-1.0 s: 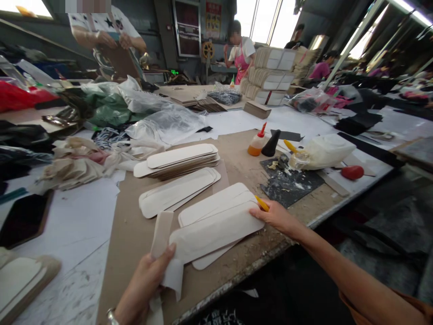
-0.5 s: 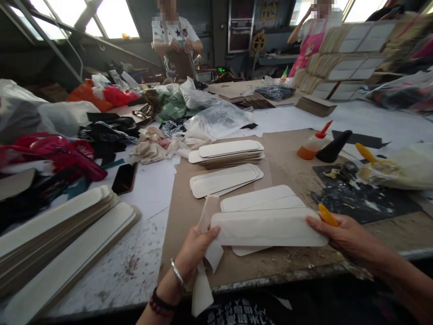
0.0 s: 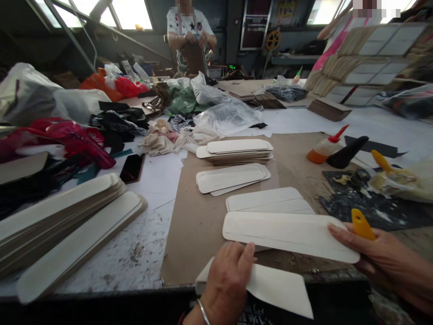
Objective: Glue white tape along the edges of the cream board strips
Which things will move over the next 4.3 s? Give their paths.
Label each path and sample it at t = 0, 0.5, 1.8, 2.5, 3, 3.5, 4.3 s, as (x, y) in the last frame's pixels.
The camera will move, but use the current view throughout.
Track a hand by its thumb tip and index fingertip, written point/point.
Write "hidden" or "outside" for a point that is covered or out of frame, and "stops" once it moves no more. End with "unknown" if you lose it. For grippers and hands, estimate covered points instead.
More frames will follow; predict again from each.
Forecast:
cream board strip: (272, 237) (268, 244) (272, 241) (256, 237) (239, 227) (221, 216) (246, 238)
white tape strip: (260, 284) (270, 279) (199, 245) (191, 241) (191, 230) (191, 193) (221, 220)
yellow-handled glue brush: (338, 245) (334, 263) (352, 268) (327, 258) (309, 234) (293, 211) (274, 202)
left hand: (247, 261)/(254, 244) (256, 267)/(271, 243) (207, 209)/(213, 215) (207, 210)/(201, 220) (189, 193)/(200, 203) (213, 196)/(215, 193) (245, 231)/(247, 220)

